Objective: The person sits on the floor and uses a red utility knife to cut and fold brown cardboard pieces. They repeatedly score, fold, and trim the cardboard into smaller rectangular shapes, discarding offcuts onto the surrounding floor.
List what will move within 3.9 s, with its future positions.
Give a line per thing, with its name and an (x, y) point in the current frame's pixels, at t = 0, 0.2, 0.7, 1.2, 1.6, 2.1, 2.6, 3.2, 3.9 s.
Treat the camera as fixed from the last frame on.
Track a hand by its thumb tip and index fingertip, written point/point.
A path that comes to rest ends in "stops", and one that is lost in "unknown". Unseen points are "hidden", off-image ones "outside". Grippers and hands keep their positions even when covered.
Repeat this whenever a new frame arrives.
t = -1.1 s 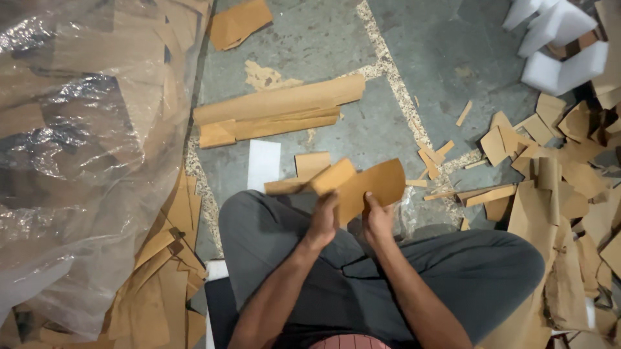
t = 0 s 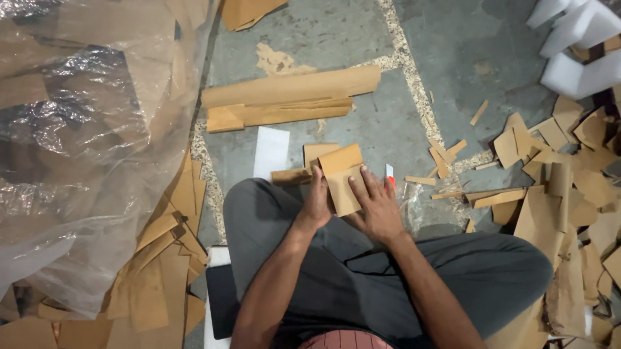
brown cardboard piece with curled end: (343, 180) (343, 180) (348, 178) (360, 188) (363, 185) (358, 187) (345, 177) (353, 183) (363, 195)
left hand: (312, 167)/(346, 161) (313, 167)/(347, 161) (341, 176)/(343, 168) (353, 186)/(358, 183) (355, 186)/(356, 185) (353, 191)/(351, 189) (342, 182)/(339, 181) (347, 179)/(347, 180) (353, 185)/(355, 182)
right hand: (347, 214)/(352, 177) (340, 221)/(352, 177) (358, 204)/(356, 179) (379, 185)/(375, 187) (382, 182)/(379, 185) (378, 184)/(375, 187) (373, 190)/(373, 201) (375, 192)/(372, 188) (383, 190)/(377, 190)

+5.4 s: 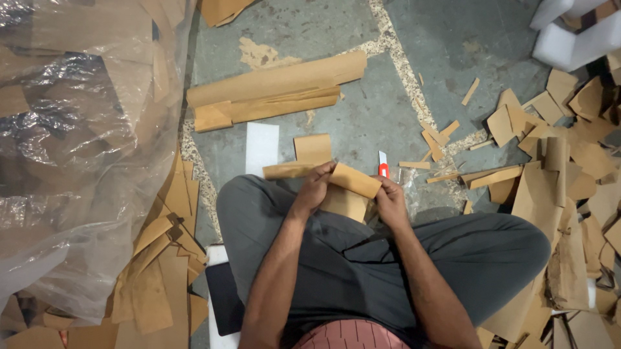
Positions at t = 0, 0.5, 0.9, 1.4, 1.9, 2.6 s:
brown cardboard piece with curled end: (349, 191) (350, 199) (353, 204) (362, 194) (361, 179) (356, 173)
left hand: (334, 173)/(344, 171) (334, 182)/(342, 181) (341, 194)/(347, 189) (346, 189)/(352, 176) (340, 176)/(338, 178) (334, 172)/(334, 174)
right hand: (373, 184)/(365, 183) (377, 191)/(366, 189) (368, 188)/(364, 178) (393, 169)/(372, 178) (380, 175)/(375, 178) (359, 194)/(356, 202)

